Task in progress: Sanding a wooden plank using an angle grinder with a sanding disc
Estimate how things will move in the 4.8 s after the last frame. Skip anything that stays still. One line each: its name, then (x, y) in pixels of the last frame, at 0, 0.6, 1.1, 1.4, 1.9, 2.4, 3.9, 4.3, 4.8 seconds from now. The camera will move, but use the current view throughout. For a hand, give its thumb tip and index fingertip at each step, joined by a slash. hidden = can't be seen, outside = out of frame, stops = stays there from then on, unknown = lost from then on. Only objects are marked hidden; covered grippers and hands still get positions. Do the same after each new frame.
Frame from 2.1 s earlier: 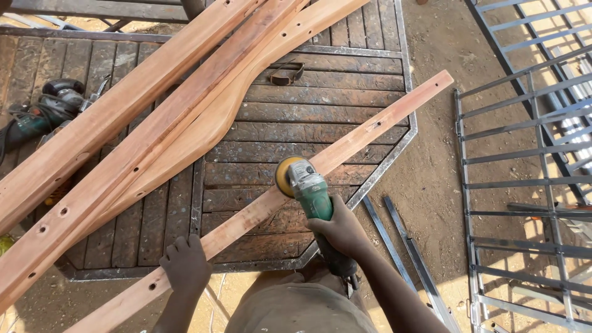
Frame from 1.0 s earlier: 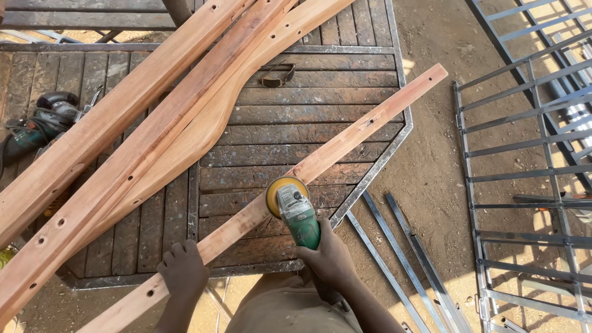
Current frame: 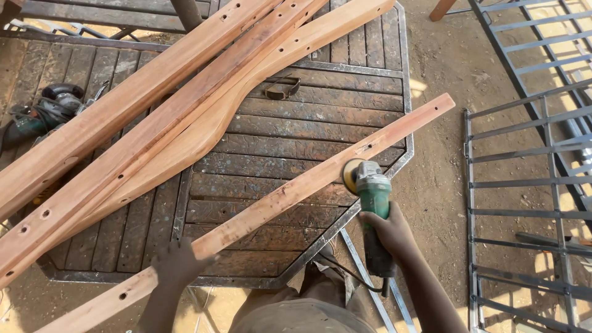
green angle grinder with yellow sanding disc: (375, 201) (417, 146) (405, 140) (417, 141) (378, 156) (452, 135) (419, 134) (432, 124) (423, 126)
long narrow wooden plank with drilled holes: (236, 228) (280, 196) (279, 194) (278, 196) (281, 194) (282, 195) (288, 188) stops
left hand: (219, 257)/(186, 240) (315, 154)/(307, 168) (312, 155)/(308, 165) (314, 157)/(309, 166) (310, 158)/(305, 166) (298, 162)/(293, 173) (304, 154)/(305, 163) (303, 153)/(302, 161) (303, 149)/(302, 160)
right hand: (362, 214)/(376, 213) (413, 164)/(424, 154) (397, 157)/(411, 145) (407, 159)/(422, 149) (371, 172)/(386, 161) (442, 144)/(459, 149) (419, 151)/(427, 136) (425, 139)/(440, 130) (421, 144)/(430, 128)

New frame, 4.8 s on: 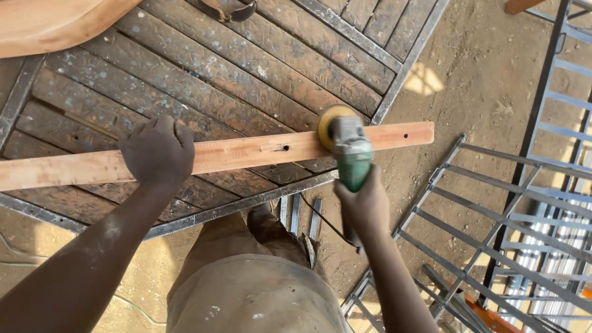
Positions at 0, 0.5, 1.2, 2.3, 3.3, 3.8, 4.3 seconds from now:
green angle grinder with yellow sanding disc: (353, 165) (446, 158) (305, 165) (455, 159) (447, 170) (450, 161) (449, 159)
right hand: (335, 187)/(363, 170) (427, 165)/(447, 170) (297, 189)/(319, 177) (437, 160)/(450, 168) (428, 179)/(444, 184) (429, 169)/(446, 171) (430, 168)/(448, 169)

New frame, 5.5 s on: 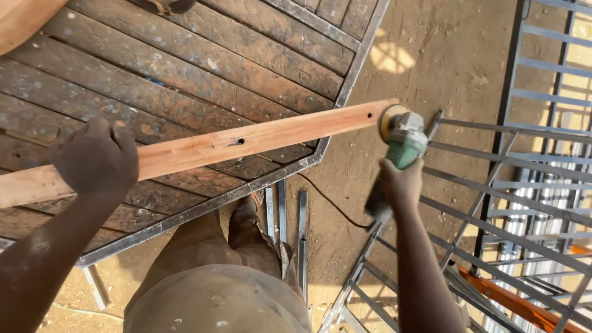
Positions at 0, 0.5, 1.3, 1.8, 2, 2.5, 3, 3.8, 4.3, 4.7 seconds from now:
green angle grinder with yellow sanding disc: (402, 154) (393, 150) (389, 140) (376, 146) (316, 167) (379, 149) (384, 156) (359, 172) (245, 182) (311, 172)
long narrow wooden plank with drilled holes: (54, 181) (57, 183) (57, 182) (54, 179) (53, 180) (54, 182) (56, 181) (49, 184) (20, 188) (38, 184)
left hand: (116, 127)/(111, 135) (116, 131)/(107, 141) (114, 130)/(111, 140) (115, 130)/(112, 142) (114, 127)/(107, 138) (117, 128)/(111, 141) (117, 128)/(112, 137) (108, 123)/(109, 137) (57, 125)/(69, 141) (28, 153)/(31, 167)
right hand: (382, 165)/(402, 164) (375, 166)/(399, 162) (369, 158)/(392, 150) (358, 167)/(382, 158) (304, 189)/(329, 174) (359, 167)/(382, 161) (363, 175)/(388, 170) (339, 190)/(364, 181) (238, 211)/(263, 187) (289, 194)/(320, 186)

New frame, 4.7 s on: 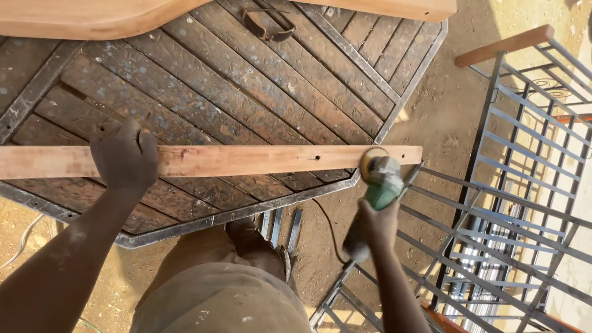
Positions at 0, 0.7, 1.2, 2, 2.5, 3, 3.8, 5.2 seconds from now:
green angle grinder with yellow sanding disc: (380, 192) (419, 180) (322, 183) (426, 187) (452, 189) (419, 187) (411, 180) (244, 195)
long narrow wooden plank with drilled holes: (143, 161) (146, 161) (145, 163) (155, 165) (183, 162) (179, 162) (181, 158) (163, 160)
left hand: (145, 132)/(141, 144) (144, 134)/(144, 145) (137, 134)/(133, 150) (177, 130)/(175, 150) (238, 136)/(221, 148) (226, 138)/(217, 144) (228, 137)/(218, 142) (114, 128)/(118, 135)
right hand: (361, 207)/(382, 205) (404, 189)/(417, 194) (311, 205)/(331, 190) (412, 200)/(424, 198) (441, 197)/(453, 201) (407, 198)/(422, 199) (402, 194)/(415, 190) (233, 224)/(261, 206)

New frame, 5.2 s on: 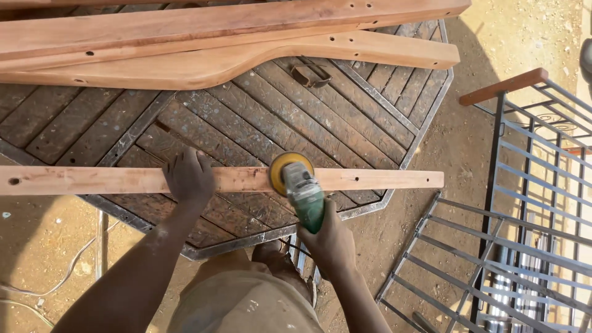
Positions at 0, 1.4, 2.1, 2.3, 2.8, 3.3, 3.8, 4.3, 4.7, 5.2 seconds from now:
green angle grinder with yellow sanding disc: (307, 203) (312, 218) (318, 213) (285, 215) (353, 209) (348, 210) (285, 203) (437, 204) (477, 205) (409, 207)
long narrow wooden plank with drilled holes: (231, 179) (231, 179) (230, 180) (226, 181) (227, 179) (221, 180) (209, 181) (208, 184) (202, 184) (207, 182)
left hand: (199, 153)/(199, 159) (198, 155)/(197, 158) (197, 156)/(194, 159) (196, 156)/(194, 160) (196, 155)/(195, 160) (181, 159)/(178, 161) (177, 162)/(177, 160) (174, 161)/(168, 168) (183, 160)/(168, 169) (198, 161)/(189, 167)
right hand: (300, 226)/(320, 212) (295, 240)/(319, 230) (297, 230)/(324, 225) (275, 238)/(299, 221) (334, 224)/(355, 225) (328, 228)/(348, 224) (281, 231)/(301, 209) (422, 208)/(437, 215) (462, 206)/(465, 212) (399, 222)/(410, 215)

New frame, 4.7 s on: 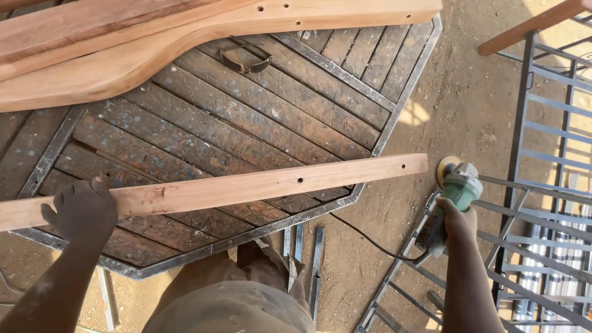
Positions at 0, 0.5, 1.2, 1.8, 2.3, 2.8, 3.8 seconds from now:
green angle grinder with yellow sanding disc: (457, 197) (361, 209) (450, 188) (449, 190) (311, 191) (144, 231) (140, 240)
long narrow wooden plank with drilled holes: (130, 202) (126, 202) (129, 203) (129, 203) (136, 200) (58, 208) (69, 207)
left hand: (95, 181)/(88, 191) (104, 183)/(105, 188) (107, 185)/(103, 189) (109, 184)/(104, 188) (104, 191)/(105, 190) (55, 223)/(35, 194) (54, 222)/(45, 196)
right hand: (438, 199)/(444, 206) (346, 230)/(365, 218) (434, 194)/(451, 201) (432, 195)/(449, 203) (288, 209)/(321, 201) (123, 263)/(167, 242) (110, 267)/(158, 256)

